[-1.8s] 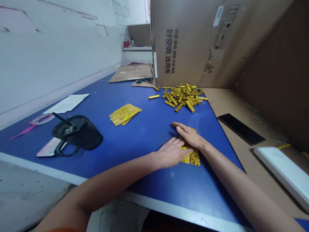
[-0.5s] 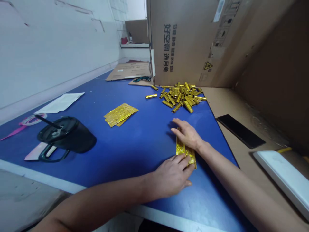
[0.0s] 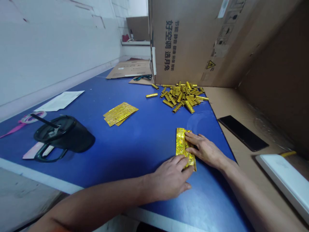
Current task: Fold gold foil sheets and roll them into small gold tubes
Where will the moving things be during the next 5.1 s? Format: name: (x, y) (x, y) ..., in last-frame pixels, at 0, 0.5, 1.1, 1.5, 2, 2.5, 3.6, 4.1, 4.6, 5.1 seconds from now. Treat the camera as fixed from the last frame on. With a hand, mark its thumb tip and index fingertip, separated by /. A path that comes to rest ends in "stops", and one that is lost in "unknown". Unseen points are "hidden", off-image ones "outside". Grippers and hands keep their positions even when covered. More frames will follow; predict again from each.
left hand: (192, 189)/(195, 169) (179, 155)/(181, 150) (180, 150)/(185, 144) (181, 151)/(186, 144) (181, 151)/(186, 142) (181, 151)/(187, 144) (183, 181)/(186, 159) (189, 182)/(186, 159) stops
right hand: (187, 149)/(183, 138) (187, 149)/(182, 135) (188, 146)/(186, 132) (194, 136)/(194, 132) (193, 140)/(191, 129) (193, 141)/(191, 130) (187, 142)/(179, 137) (190, 138)/(184, 133) (186, 142)/(179, 137) (186, 127)/(182, 124)

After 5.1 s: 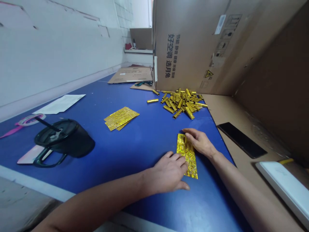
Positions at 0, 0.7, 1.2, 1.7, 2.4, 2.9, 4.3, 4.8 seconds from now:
gold foil sheet: (187, 155) (186, 154) (179, 144) stops
left hand: (191, 191)/(187, 167) (191, 187)/(187, 167) (185, 174)/(181, 158) (179, 155)/(181, 156) (177, 151)/(178, 154) (175, 149)/(175, 149) (181, 155)/(182, 151) (178, 149)/(181, 148)
right hand: (187, 133)/(182, 130) (196, 148)/(193, 147) (193, 161)/(185, 157) (187, 160)/(183, 156) (187, 151)/(185, 154) stops

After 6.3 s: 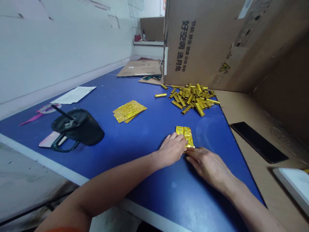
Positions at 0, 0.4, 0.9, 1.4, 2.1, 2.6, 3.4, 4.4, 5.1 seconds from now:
left hand: (186, 148)/(187, 145) (181, 146)/(183, 142) (179, 148)/(176, 152) (178, 149)/(174, 146) (172, 140)/(171, 138) (177, 150)/(181, 144) (179, 143)/(178, 132) (178, 146)/(183, 138) (180, 154)/(182, 135)
right hand: (189, 158)/(184, 156) (187, 161)/(185, 159) (188, 161)/(186, 160) (187, 161)/(186, 159) (176, 171)/(177, 150) (178, 172)/(178, 151) (182, 154)/(182, 138) (182, 158)/(179, 142) unknown

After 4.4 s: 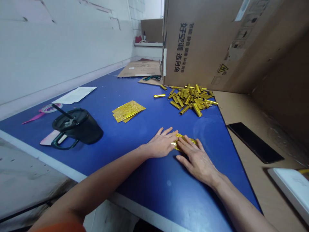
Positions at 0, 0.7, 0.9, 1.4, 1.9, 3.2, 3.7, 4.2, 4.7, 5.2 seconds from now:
gold foil sheet: (182, 141) (182, 142) (183, 142) (183, 142) (178, 146) (186, 159) (189, 167) (192, 173) (194, 167) (190, 161)
left hand: (175, 145)/(180, 138) (177, 153)/(179, 135) (173, 144)/(179, 135) (173, 145)/(178, 134) (177, 137)/(179, 137) (180, 138)/(178, 144) (184, 143)/(181, 149) (186, 147)/(184, 152) (185, 146)/(183, 148) (182, 142)/(179, 143)

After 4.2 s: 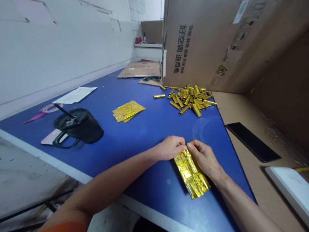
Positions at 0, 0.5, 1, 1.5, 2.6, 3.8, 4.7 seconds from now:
gold foil sheet: (191, 171) (193, 165) (189, 160) (185, 153) (181, 154) (181, 153) (184, 152)
left hand: (186, 146)/(183, 151) (185, 145)/(182, 147) (182, 141)/(179, 143) (179, 137)/(178, 139) (180, 146)/(181, 143) (177, 146)/(179, 142) (180, 155)/(179, 141)
right hand: (187, 145)/(189, 152) (195, 141)/(196, 149) (195, 140)/(195, 147) (191, 144)/(187, 139) (180, 152)/(181, 140) (180, 153)/(183, 140) (187, 154)/(186, 142)

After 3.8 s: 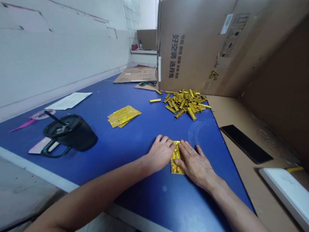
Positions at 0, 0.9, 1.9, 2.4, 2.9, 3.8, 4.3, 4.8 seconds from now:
gold foil sheet: (177, 158) (180, 157) (181, 157) (181, 158) (179, 152) (182, 152) stops
left hand: (173, 151)/(175, 147) (176, 160)/(175, 145) (175, 185)/(181, 151) (174, 180)/(180, 151) (177, 177)/(181, 152) (179, 159)/(181, 145) (178, 155)/(179, 149) (180, 158)/(179, 149)
right hand: (177, 158)/(179, 144) (183, 159)/(182, 146) (186, 174)/(183, 145) (198, 170)/(182, 154) (188, 159)/(183, 157) (187, 154)/(192, 162) (188, 155)/(194, 163) (190, 154)/(194, 161)

